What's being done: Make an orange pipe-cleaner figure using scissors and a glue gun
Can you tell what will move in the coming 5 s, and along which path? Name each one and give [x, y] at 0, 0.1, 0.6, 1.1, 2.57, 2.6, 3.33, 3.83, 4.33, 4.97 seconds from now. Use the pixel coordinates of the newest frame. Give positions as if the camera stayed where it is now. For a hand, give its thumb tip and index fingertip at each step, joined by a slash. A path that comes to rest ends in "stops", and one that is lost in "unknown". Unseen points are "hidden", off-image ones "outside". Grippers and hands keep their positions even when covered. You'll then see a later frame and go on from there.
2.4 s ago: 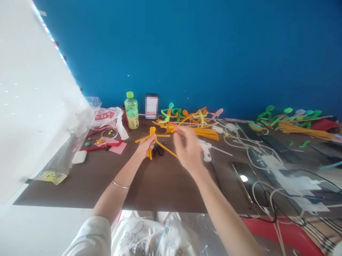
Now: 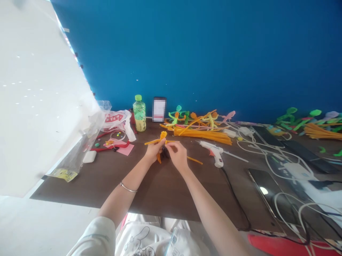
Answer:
right hand: [167, 144]/[166, 146] [167, 146]/[165, 147] [170, 145]/[166, 144] [172, 143]/[173, 144] [171, 145]/[165, 145] [171, 145]/[166, 145] [172, 144]/[170, 145] [170, 145]/[170, 146] [168, 146]/[167, 146] [170, 144]/[168, 144]

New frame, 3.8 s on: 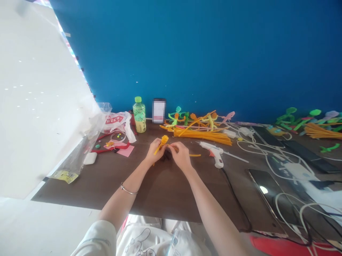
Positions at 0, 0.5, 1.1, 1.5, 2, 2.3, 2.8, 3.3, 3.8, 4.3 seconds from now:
left hand: [168, 146]/[166, 146] [166, 141]/[163, 145] [164, 141]/[161, 144] [167, 147]/[165, 148] [168, 149]/[166, 151] [167, 144]/[164, 147] [164, 140]/[163, 144] [164, 141]/[162, 144] [168, 146]/[164, 148] [166, 146]/[165, 147]

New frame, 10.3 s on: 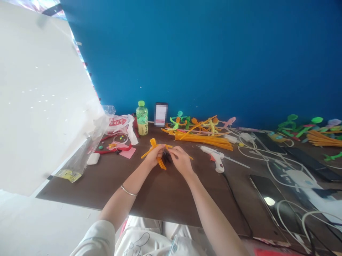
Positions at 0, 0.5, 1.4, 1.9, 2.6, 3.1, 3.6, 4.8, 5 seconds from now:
left hand: [166, 145]/[162, 148] [168, 147]/[166, 148] [170, 149]/[168, 149] [165, 143]/[164, 145] [168, 148]/[166, 147] [169, 151]/[168, 150] [170, 150]/[168, 147] [167, 146]/[165, 147] [167, 146]/[165, 148]

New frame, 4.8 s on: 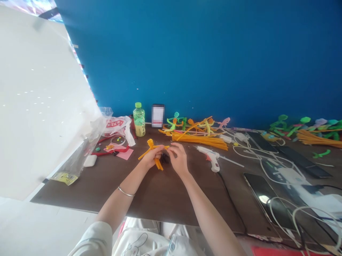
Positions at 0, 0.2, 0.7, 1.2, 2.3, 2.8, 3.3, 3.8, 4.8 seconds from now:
left hand: [164, 147]/[162, 148] [163, 147]/[161, 148] [164, 155]/[166, 154] [166, 151]/[166, 150] [163, 147]/[162, 146] [163, 146]/[163, 146] [165, 149]/[164, 148] [166, 153]/[163, 151] [163, 147]/[161, 147]

